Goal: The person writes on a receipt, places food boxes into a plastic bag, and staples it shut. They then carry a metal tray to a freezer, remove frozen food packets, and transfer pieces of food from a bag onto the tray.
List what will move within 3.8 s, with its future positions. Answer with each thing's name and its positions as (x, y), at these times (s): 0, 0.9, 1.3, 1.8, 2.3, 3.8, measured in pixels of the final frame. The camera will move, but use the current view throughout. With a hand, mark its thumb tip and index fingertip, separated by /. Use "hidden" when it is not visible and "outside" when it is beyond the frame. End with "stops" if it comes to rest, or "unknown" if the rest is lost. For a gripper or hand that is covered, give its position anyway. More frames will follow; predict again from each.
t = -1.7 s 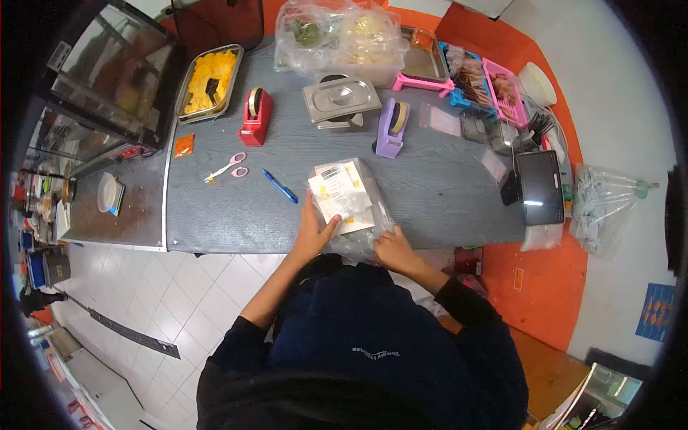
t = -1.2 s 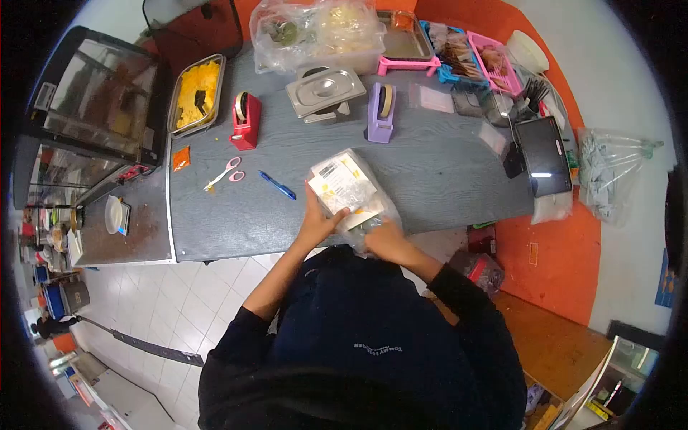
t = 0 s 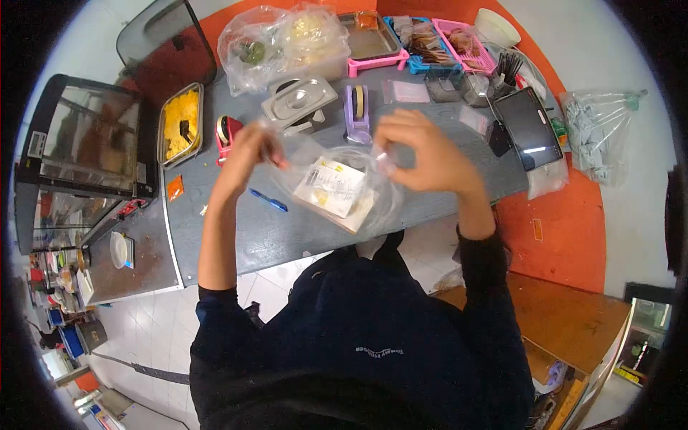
clear plastic bag with food boxes: (335, 191) (345, 205) (362, 196) (433, 138) (383, 159) (369, 184)
left hand: (270, 131)/(278, 142) (323, 232)/(329, 175) (364, 202)/(370, 172) (402, 71)/(404, 92) (376, 159)/(367, 167) (361, 193)/(358, 187)
right hand: (383, 171)/(379, 155) (352, 195)/(341, 193) (331, 216)/(332, 183) (421, 148)/(432, 129) (438, 76)/(437, 75) (469, 75)/(468, 76)

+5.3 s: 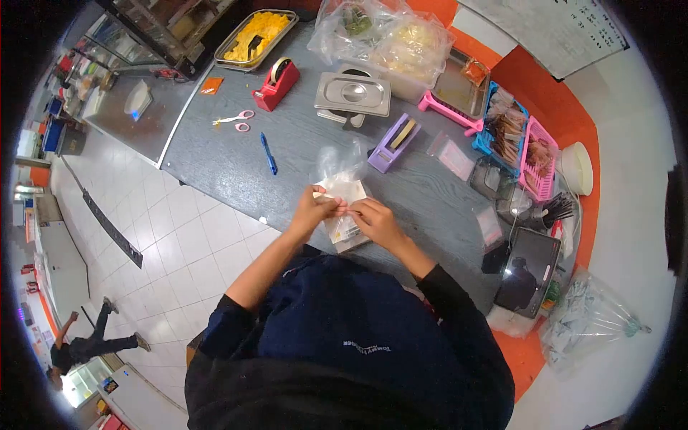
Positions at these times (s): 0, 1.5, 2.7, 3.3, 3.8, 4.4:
clear plastic bag with food boxes: (346, 213) (350, 215) (319, 222) (456, 405) outside outside
left hand: (342, 205)/(340, 205) (341, 212)/(344, 199) (304, 228)/(301, 214) (461, 416)/(456, 413) outside outside
right hand: (353, 214)/(352, 208) (387, 162)/(391, 159) (375, 175)/(388, 182) outside outside unknown

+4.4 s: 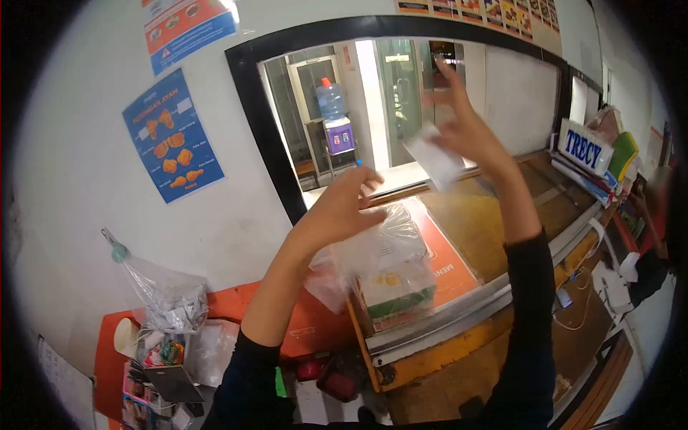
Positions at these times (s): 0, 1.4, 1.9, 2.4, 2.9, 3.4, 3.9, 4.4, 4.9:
white paper receipt: (434, 157) hidden (289, 209) (299, 198) (297, 237) (331, 284) (378, 244) stops
left hand: (389, 203)/(379, 183) (316, 208)/(317, 189) (271, 206)/(264, 192) (274, 189)/(282, 178) (267, 196)/(276, 190) (308, 230)/(319, 228) (354, 213)/(354, 205) (374, 278)/(347, 228) (376, 283)/(346, 229)
right hand: (427, 133)/(440, 60) (255, 219)/(205, 139) (289, 187)/(263, 120) (278, 178)/(269, 126) (292, 267)/(244, 216) (326, 325)/(309, 308) (372, 280)/(368, 268) (380, 287)/(384, 251) (407, 277)/(407, 248)

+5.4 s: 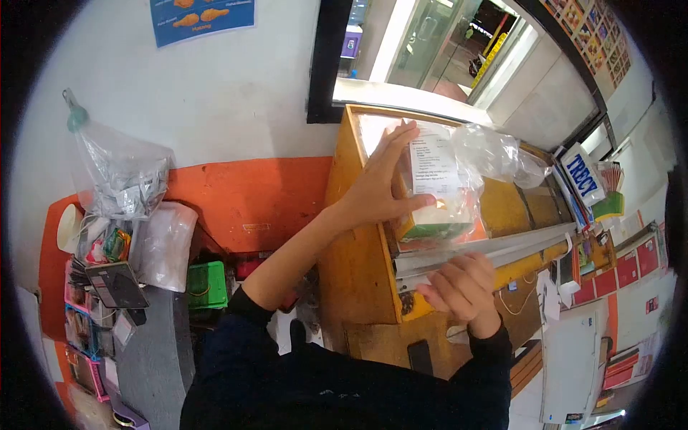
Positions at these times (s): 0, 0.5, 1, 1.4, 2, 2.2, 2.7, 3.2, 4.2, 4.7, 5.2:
left hand: (430, 202)/(417, 133) (307, 300)/(302, 275) (240, 390)/(238, 385) outside outside outside outside unknown
right hand: (421, 286)/(431, 273) (395, 251)/(393, 230) (297, 274)/(304, 252) (156, 314)/(157, 297) outside/(123, 416) (142, 429)/(119, 409) unknown

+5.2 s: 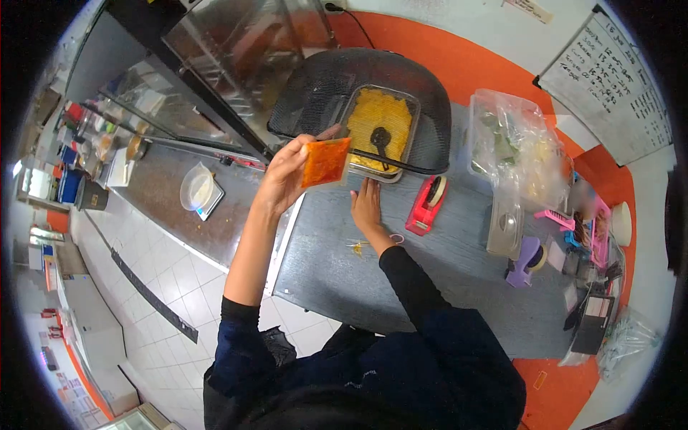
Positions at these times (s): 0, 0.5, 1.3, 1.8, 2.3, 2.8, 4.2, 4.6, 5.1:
orange sauce packet: (326, 162) (322, 186) (318, 191) (327, 225) (328, 232) (421, 231) (583, 203) (615, 247) hidden
pink-handled scissors: (387, 240) (386, 239) (466, 251) (490, 256) stops
small yellowish wrapper scrap: (357, 248) (357, 248) (357, 248) (409, 285) (460, 319) (500, 399) hidden hidden hidden
left hand: (303, 148)/(312, 145) (302, 173)/(313, 171) (299, 184)/(310, 175) (314, 213)/(318, 210) (324, 222)/(329, 216) (473, 259)/(464, 233) (585, 192)/(584, 182) (592, 359)/(593, 354) (559, 395)/(559, 390)
right hand: (352, 191)/(368, 177) (342, 244)/(336, 233) (455, 275)/(463, 263) (358, 258)/(361, 248) (465, 316)/(465, 315) (508, 399)/(507, 398) (499, 415)/(497, 414) (562, 350)/(558, 350) (567, 220)/(568, 213)

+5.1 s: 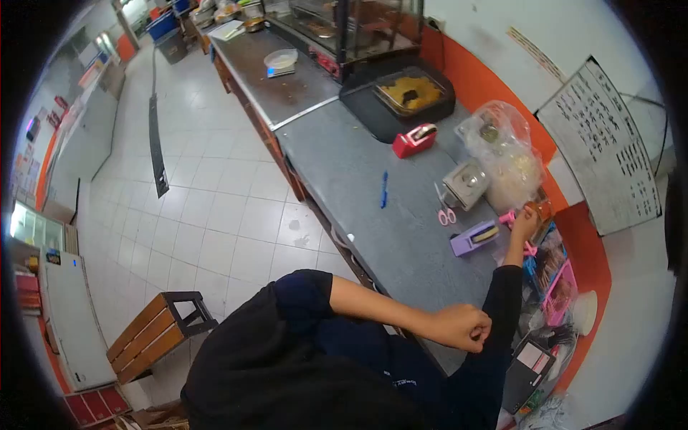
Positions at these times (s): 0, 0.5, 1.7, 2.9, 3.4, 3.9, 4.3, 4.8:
empty steel tray: hidden hidden (371, 307) (176, 138) (93, 143) (97, 136) (67, 154) (64, 163)
left hand: (477, 346)/(478, 338) (321, 371)/(329, 368) (282, 324)/(280, 325) (115, 141)/(119, 141) (77, 182)/(78, 182) (42, 183)/(43, 178) (41, 192)/(44, 192) (50, 200)/(53, 203)
right hand: (525, 210)/(528, 206) (472, 246)/(467, 241) (357, 313)/(356, 315) (186, 147)/(190, 144) (104, 136)/(105, 136) (102, 132)/(103, 131) (73, 150)/(74, 149) (66, 160)/(67, 160)

